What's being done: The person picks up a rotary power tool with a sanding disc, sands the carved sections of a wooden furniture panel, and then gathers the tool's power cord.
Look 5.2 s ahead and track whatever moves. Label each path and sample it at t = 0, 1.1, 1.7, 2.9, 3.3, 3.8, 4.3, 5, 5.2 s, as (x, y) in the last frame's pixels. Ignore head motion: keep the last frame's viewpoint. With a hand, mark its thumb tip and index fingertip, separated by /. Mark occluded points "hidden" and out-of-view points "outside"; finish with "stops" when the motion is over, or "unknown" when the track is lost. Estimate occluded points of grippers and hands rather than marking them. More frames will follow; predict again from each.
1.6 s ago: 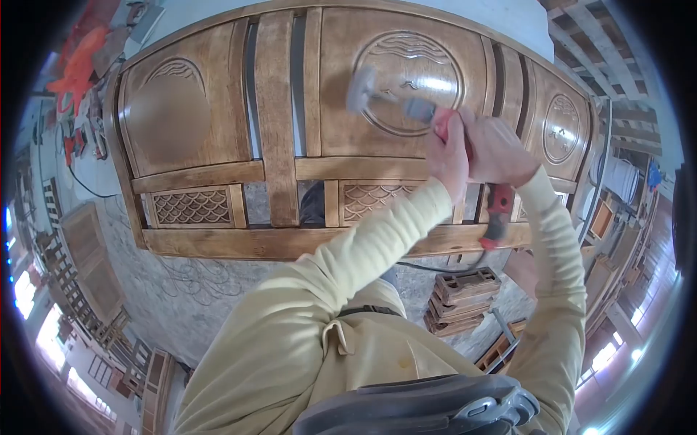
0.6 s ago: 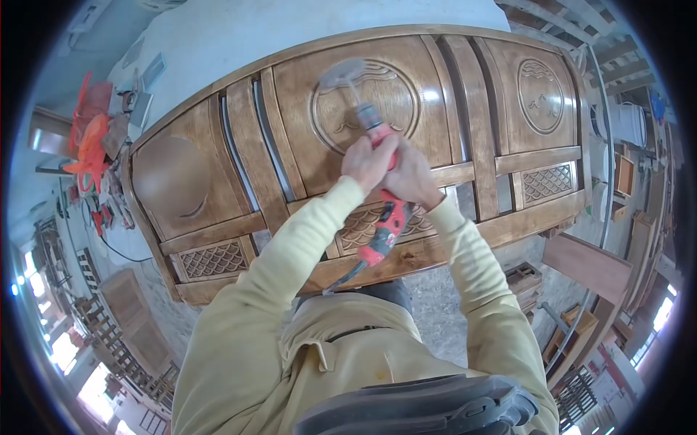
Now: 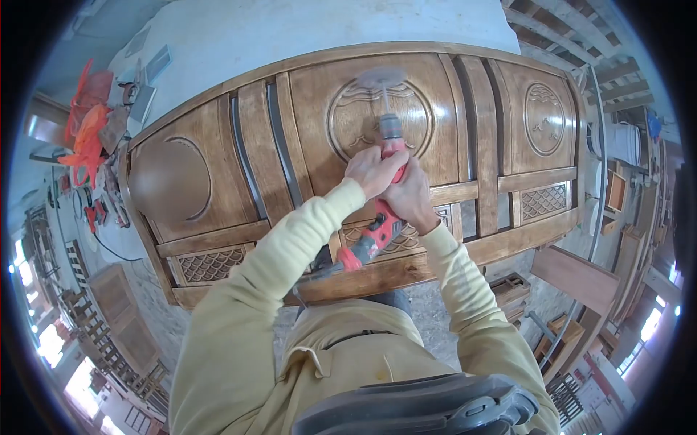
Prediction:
red corded rotary tool with sanding disc: (394, 159) (418, 180) (387, 245) (366, 234) (393, 260) (398, 267) (386, 206) (445, 116) (490, 159)
left hand: (399, 161)/(389, 163) (413, 175)/(412, 170) (391, 242)/(386, 237) (379, 230)/(364, 232) (402, 255)/(388, 254) (400, 267)/(398, 262) (381, 195)/(387, 197) (455, 104)/(447, 116) (497, 154)/(491, 160)
right hand: (370, 187)/(396, 166) (391, 202)/(409, 177) (363, 263)/(387, 242) (348, 257)/(372, 237) (370, 274)/(399, 261) (376, 293)/(401, 268) (381, 244)/(384, 201) (436, 135)/(445, 121) (482, 185)/(489, 158)

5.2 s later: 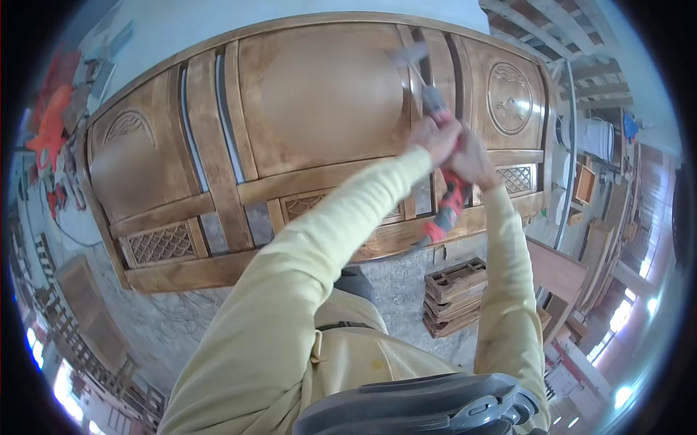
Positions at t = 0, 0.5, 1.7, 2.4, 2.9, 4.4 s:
red corded rotary tool with sanding disc: (445, 128) (355, 199) (221, 184) (112, 137) (122, 198) (248, 263)
left hand: (454, 123)/(447, 131) (359, 191)/(361, 193) (226, 175)/(233, 170) (103, 127)/(112, 122) (119, 194)/(122, 189) (247, 257)/(256, 251)
right hand: (435, 153)/(444, 127) (357, 236)/(354, 195) (216, 225)/(209, 185) (109, 161)/(103, 135) (127, 220)/(123, 195) (237, 285)/(256, 271)

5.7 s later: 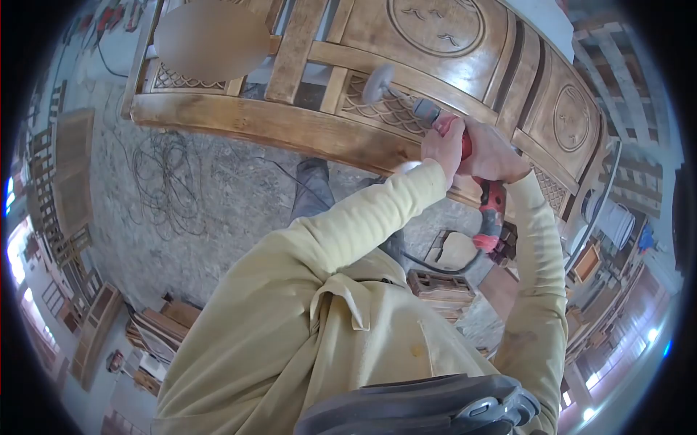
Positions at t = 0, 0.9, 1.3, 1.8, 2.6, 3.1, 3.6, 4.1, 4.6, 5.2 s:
red corded rotary tool with sanding disc: (455, 133) (493, 178) (432, 186) (385, 192) (387, 191) (418, 182) (433, 168) (387, 134) (314, 121) (363, 165)
left hand: (457, 124)/(458, 128) (500, 171)/(491, 174) (444, 182)/(423, 182) (385, 185)/(380, 184) (405, 189)/(386, 190) (435, 180)/(418, 180) (449, 173)/(425, 162) (403, 146)/(388, 121) (324, 132)/(314, 110) (381, 166)/(360, 163)
right hand: (456, 170)/(455, 131) (487, 207)/(500, 179) (405, 195)/(434, 181) (351, 190)/(379, 193) (362, 194)/(390, 194) (394, 190)/(426, 186) (410, 166)/(432, 172) (374, 109)/(381, 125) (294, 94)/(310, 122) (323, 152)/(358, 167)

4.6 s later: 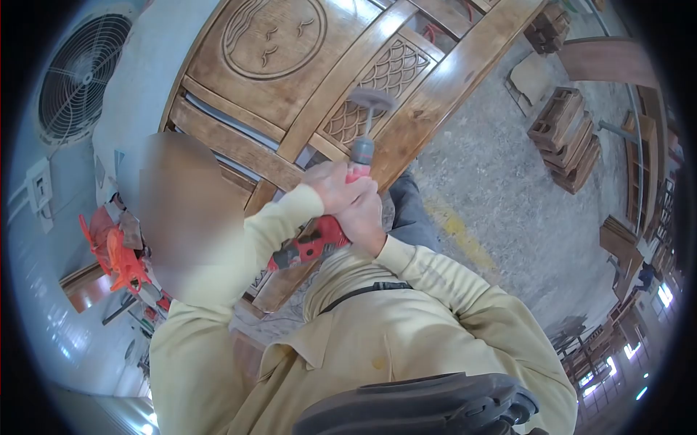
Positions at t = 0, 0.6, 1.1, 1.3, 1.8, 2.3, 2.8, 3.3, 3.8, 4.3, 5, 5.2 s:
red corded rotary tool with sanding disc: (352, 187) (409, 164) (421, 158) (437, 144) (453, 116) outside outside outside outside outside (315, 39) (326, 16)
left hand: (365, 185)/(342, 180) (418, 151)/(407, 162) (422, 149)/(416, 155) (438, 143)/(435, 136) (430, 107)/(454, 124) (479, 158)/(469, 152) (493, 208)/(497, 205) (489, 63)/(489, 67) outside (315, 2)/outside (314, 56)/(311, 47) (312, 36)/(310, 27)
right hand: (320, 198)/(351, 188) (382, 193)/(410, 167) (420, 197)/(429, 161) (446, 183)/(443, 145) (456, 145)/(446, 123) outside outside outside outside outside/(308, 6) (330, 28)/(308, 62) (337, 1)/(316, 33)

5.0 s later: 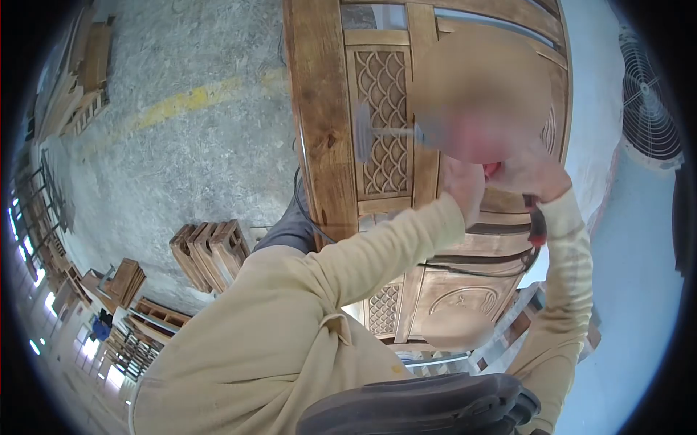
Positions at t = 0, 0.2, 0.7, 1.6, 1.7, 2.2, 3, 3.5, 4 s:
red corded rotary tool with sanding disc: (485, 152) (488, 182) (491, 204) (505, 11) outside outside hidden hidden hidden
left hand: (473, 132)/(476, 138) (489, 155)/(490, 159) (493, 181)/(498, 192) outside/(505, 23) outside outside unknown
right hand: (481, 173)/(483, 127) (489, 204)/(489, 160) (493, 225)/(499, 187) (511, 37)/(521, 8) outside outside unknown

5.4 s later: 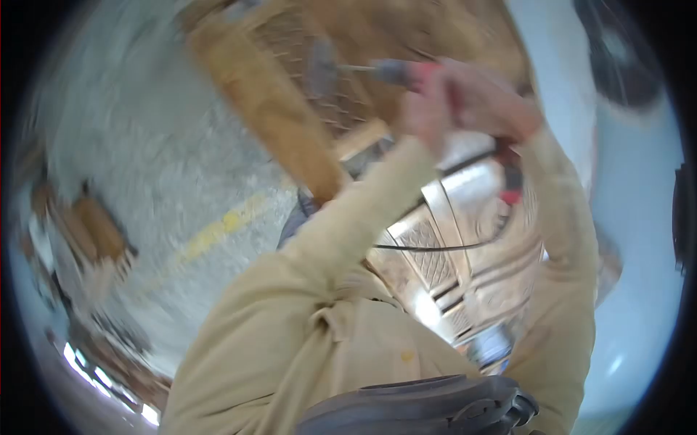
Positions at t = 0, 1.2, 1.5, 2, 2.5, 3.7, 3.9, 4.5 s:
red corded rotary tool with sanding disc: (438, 83) (503, 243) (501, 238) (497, 237) (497, 244) (490, 289) (496, 306) (524, 287)
left hand: (443, 79)/(442, 87) (508, 254)/(493, 233) (505, 242)/(491, 228) (503, 243)/(487, 230) (502, 247)/(487, 233) (493, 285)/(489, 281) (500, 305)/(498, 302) (528, 284)/(525, 280)
right hand: (448, 110)/(440, 86) (495, 247)/(497, 245) (492, 244)/(497, 244) (488, 247)/(497, 244) (488, 262)/(500, 254) (481, 302)/(490, 297) (485, 316)/(495, 308) (513, 303)/(524, 291)

